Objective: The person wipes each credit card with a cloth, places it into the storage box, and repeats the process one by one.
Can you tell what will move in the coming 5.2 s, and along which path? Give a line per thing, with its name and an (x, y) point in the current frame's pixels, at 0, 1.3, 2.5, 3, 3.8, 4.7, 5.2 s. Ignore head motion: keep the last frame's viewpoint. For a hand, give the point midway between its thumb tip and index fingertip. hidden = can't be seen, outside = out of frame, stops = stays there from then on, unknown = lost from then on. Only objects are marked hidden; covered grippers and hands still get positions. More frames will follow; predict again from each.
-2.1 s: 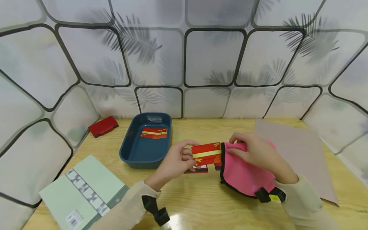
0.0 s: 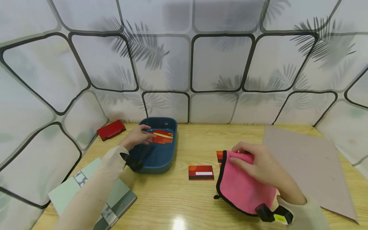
pink cloth with black trim: (245, 185) (260, 181) (257, 179) (250, 180) (240, 182) (252, 177) (265, 181)
red credit card with gold stripe: (220, 156) (228, 157) (224, 147) (226, 148) (216, 154) stops
left hand: (152, 132) (222, 153) (216, 145) (224, 147) (217, 153) (208, 154) (206, 153)
right hand: (230, 159) (249, 153) (245, 152) (236, 153) (224, 154) (235, 150) (242, 154)

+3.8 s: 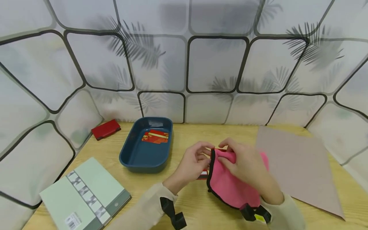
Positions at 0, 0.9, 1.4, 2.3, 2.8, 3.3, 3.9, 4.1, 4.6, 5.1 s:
pink cloth with black trim: (233, 180) (245, 175) (257, 179) (233, 181) (236, 177) (249, 175) (247, 185) (241, 181) (235, 180) (240, 177)
left hand: (212, 153) (203, 154) (200, 152) (212, 153) (209, 152) (202, 148) (203, 147) (208, 151) (213, 155) (207, 156)
right hand: (219, 153) (229, 149) (236, 154) (215, 155) (223, 153) (236, 147) (225, 159) (221, 158) (218, 157) (225, 154)

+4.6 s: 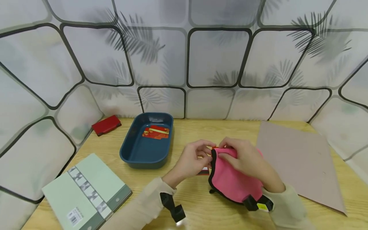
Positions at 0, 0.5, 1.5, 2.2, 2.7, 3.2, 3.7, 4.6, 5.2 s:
pink cloth with black trim: (236, 177) (241, 173) (253, 169) (252, 173) (246, 178) (243, 180) (241, 182) (251, 172) (246, 180)
red credit card with gold stripe: (213, 148) (212, 155) (212, 147) (208, 143) (216, 145) (215, 151) (216, 154) (215, 155) (213, 156)
left hand: (213, 151) (208, 153) (199, 147) (198, 140) (207, 151) (213, 152) (218, 156) (204, 153) (209, 153)
right hand: (218, 154) (226, 150) (239, 146) (237, 148) (229, 153) (226, 156) (223, 155) (236, 146) (228, 153)

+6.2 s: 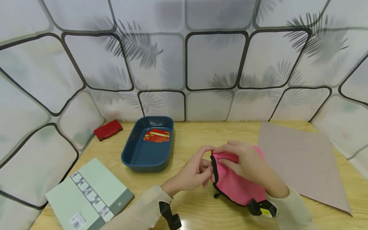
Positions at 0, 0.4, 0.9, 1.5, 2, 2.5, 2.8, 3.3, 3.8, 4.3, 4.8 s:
pink cloth with black trim: (239, 180) (247, 175) (257, 170) (238, 179) (236, 178) (248, 173) (259, 170) (252, 182) (240, 181) (247, 179) (261, 174)
red credit card with gold stripe: (212, 154) (216, 159) (216, 155) (214, 153) (212, 155) (216, 160) (219, 160) (216, 152) (215, 152) (216, 159) (215, 154)
left hand: (216, 159) (213, 158) (206, 153) (216, 154) (215, 155) (211, 156) (208, 155) (206, 150) (214, 154) (213, 156) (202, 150)
right hand: (216, 157) (227, 154) (241, 147) (220, 155) (219, 156) (231, 150) (242, 147) (234, 156) (220, 161) (229, 159) (245, 153)

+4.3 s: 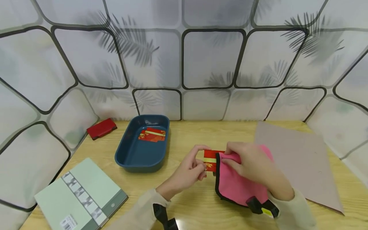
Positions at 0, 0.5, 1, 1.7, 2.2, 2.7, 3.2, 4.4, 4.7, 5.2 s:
pink cloth with black trim: (243, 180) (257, 174) (239, 181) (249, 169) (249, 167) (247, 167) (245, 168) (241, 173) stops
red credit card with gold stripe: (212, 160) (210, 154) (209, 156) (208, 151) (164, 123) (147, 129) (152, 134) stops
left hand: (208, 156) (198, 150) (206, 154) (197, 148) (153, 121) (140, 125) (138, 123) (184, 164) (188, 165) (188, 167)
right hand: (225, 160) (241, 153) (219, 159) (229, 147) (231, 145) (230, 145) (228, 146) (228, 150) stops

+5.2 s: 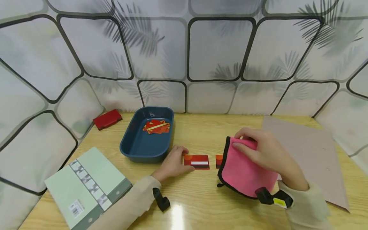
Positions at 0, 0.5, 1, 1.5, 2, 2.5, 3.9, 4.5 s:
pink cloth with black trim: (247, 168) (248, 170) (247, 173) (242, 175) (238, 174) (235, 172) (251, 161) (230, 168)
red credit card with gold stripe: (197, 162) (196, 160) (207, 152) (213, 150) (216, 147) (215, 143) (211, 143) (203, 145)
left hand: (192, 160) (191, 162) (200, 148) (209, 146) (216, 152) (213, 149) (202, 148) (210, 149)
right hand: (233, 145) (232, 146) (231, 149) (225, 153) (219, 153) (218, 152) (237, 139) (215, 148)

